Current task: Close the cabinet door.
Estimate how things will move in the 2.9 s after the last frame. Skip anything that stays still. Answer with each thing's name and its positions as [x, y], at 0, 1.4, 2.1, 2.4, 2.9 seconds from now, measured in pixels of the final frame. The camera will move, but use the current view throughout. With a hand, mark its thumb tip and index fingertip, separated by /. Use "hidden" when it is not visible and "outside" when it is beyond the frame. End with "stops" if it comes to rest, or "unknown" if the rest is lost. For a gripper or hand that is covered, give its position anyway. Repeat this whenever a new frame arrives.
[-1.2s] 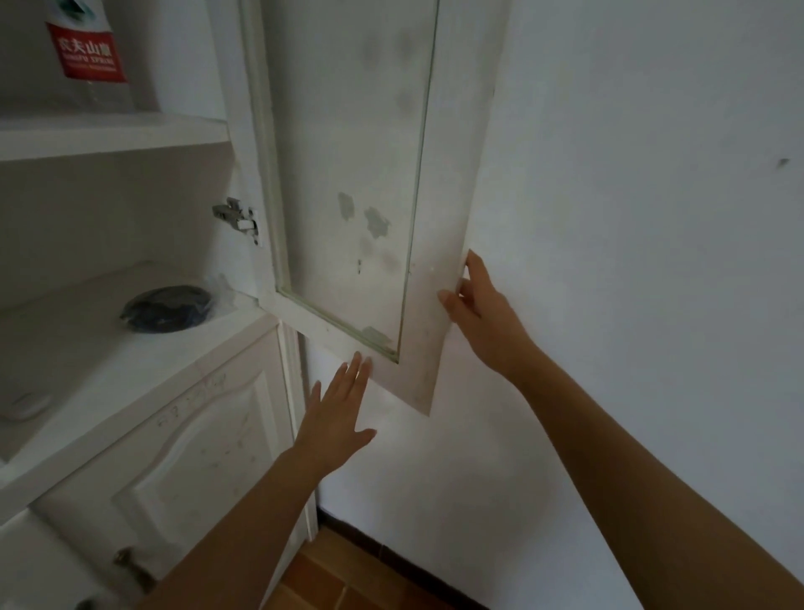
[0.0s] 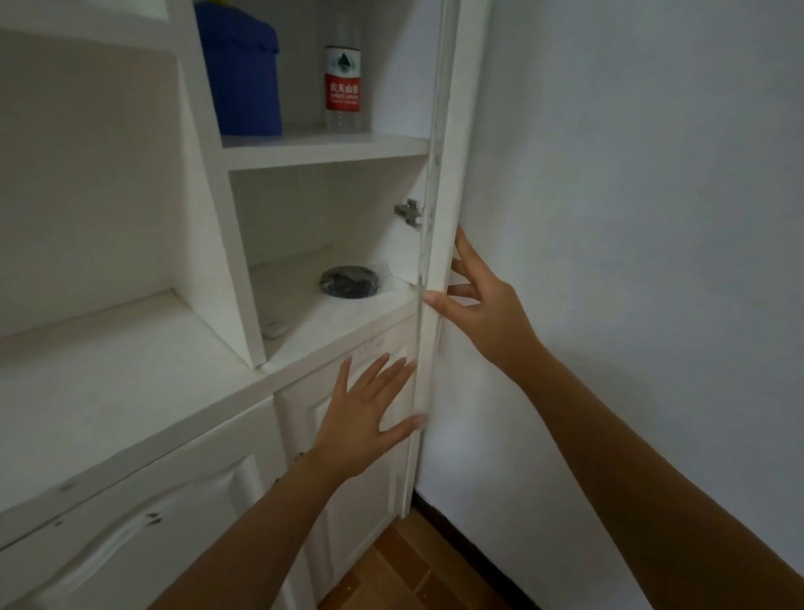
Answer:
white-framed glass cabinet door: [448, 182] [357, 142] [354, 145] [356, 146] [348, 144]
left hand: [422, 411]/[412, 360] [301, 343]/[293, 293] [282, 329]/[272, 279] [280, 330]/[269, 280] [267, 328]/[261, 283]
right hand: [422, 289]/[454, 220] [324, 269]/[330, 212] [313, 274]/[314, 213] [309, 274]/[311, 214] [304, 277]/[304, 210]

